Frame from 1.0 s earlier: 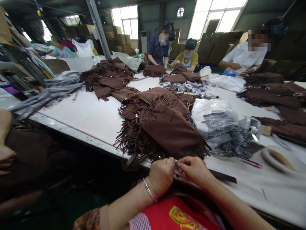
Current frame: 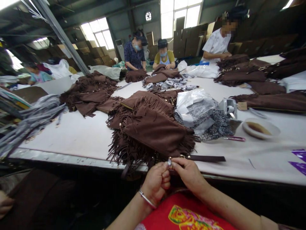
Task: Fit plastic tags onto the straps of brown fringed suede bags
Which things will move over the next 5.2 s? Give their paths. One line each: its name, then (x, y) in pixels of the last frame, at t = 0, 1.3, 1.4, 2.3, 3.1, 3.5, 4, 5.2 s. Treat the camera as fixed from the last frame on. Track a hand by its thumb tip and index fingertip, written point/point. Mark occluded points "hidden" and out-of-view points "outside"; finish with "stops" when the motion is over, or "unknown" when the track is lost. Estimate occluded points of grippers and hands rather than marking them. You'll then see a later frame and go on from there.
brown fringed suede bag with strap: (154, 131) (157, 134) (158, 133) (148, 107) (148, 107) (148, 107) (149, 108) (152, 108)
long translucent plastic sleeve: hidden hidden hidden hidden hidden hidden (197, 162) (196, 187)
small plastic zipper-pull sleeve: (170, 165) (176, 164) (177, 172) (158, 133) stops
left hand: (170, 163)/(169, 168) (176, 164)/(174, 168) (168, 155)/(168, 158) (142, 114)/(137, 110) (169, 141)/(171, 144) (169, 141)/(172, 145) (171, 143)/(174, 146) (179, 152)/(177, 152)
right hand: (173, 164)/(168, 164) (181, 161)/(179, 170) (191, 161)/(190, 165) (180, 158)/(180, 163) (198, 133)/(202, 140) (204, 128)/(200, 132) (191, 148)/(195, 155) (188, 170)/(197, 176)

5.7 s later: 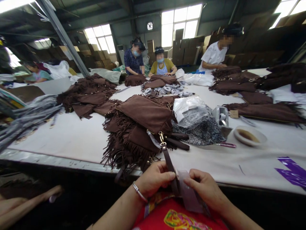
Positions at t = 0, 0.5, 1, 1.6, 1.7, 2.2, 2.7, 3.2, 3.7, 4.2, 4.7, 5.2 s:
long translucent plastic sleeve: (189, 192) (191, 197) (189, 196) (190, 191) (190, 191) (184, 180) (181, 176) (179, 162) (174, 157) (163, 164) (157, 165) (157, 166)
left hand: (177, 175)/(178, 171) (179, 170)/(182, 169) (178, 172)/(181, 171) (174, 162)/(176, 160) (166, 145)/(170, 148) (167, 137)/(169, 138) (166, 137)/(169, 138) (162, 135)/(164, 138) (166, 142)/(169, 146) (165, 146)/(166, 148) (158, 148)/(161, 153) (158, 149)/(163, 154)
right hand: (184, 179)/(194, 185) (185, 185)/(192, 192) (183, 185)/(192, 190) (180, 174)/(181, 180) (182, 174)/(183, 181) (179, 154)/(181, 164) (174, 150)/(173, 157) (168, 137)/(168, 143) (163, 130)/(162, 135) (165, 135)/(167, 145) (160, 134)/(164, 143) (159, 148)/(160, 152)

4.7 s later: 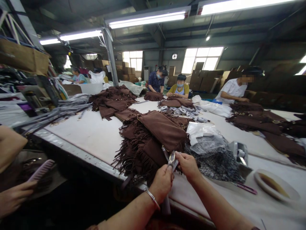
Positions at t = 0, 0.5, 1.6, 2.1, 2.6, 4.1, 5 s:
long translucent plastic sleeve: (168, 183) (168, 183) (169, 172) (170, 170) (167, 175) (168, 182) (165, 184)
left hand: (172, 165)/(174, 172) (172, 166)/(175, 173) (173, 167)/(174, 175) (173, 167)/(174, 175) (170, 170)/(171, 179) (171, 171)/(174, 179) (173, 173)/(171, 180)
right hand: (176, 152)/(177, 162) (173, 165)/(173, 170) unknown

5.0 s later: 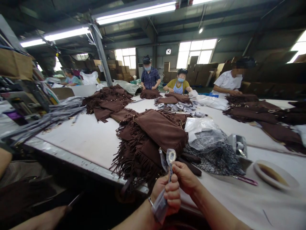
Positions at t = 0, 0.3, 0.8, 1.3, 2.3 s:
brown fringed suede bag with strap: (162, 130) (162, 130) (162, 131) (164, 132) (165, 135)
long translucent plastic sleeve: (165, 187) (170, 188) (176, 184) (183, 190) (186, 190)
left hand: (173, 175)/(171, 182) (175, 176)/(176, 181) (183, 201)/(180, 210) unknown
right hand: (172, 167)/(173, 173) (179, 167)/(173, 173) (174, 165)/(173, 169) (174, 159)/(174, 165) (178, 158)/(179, 164)

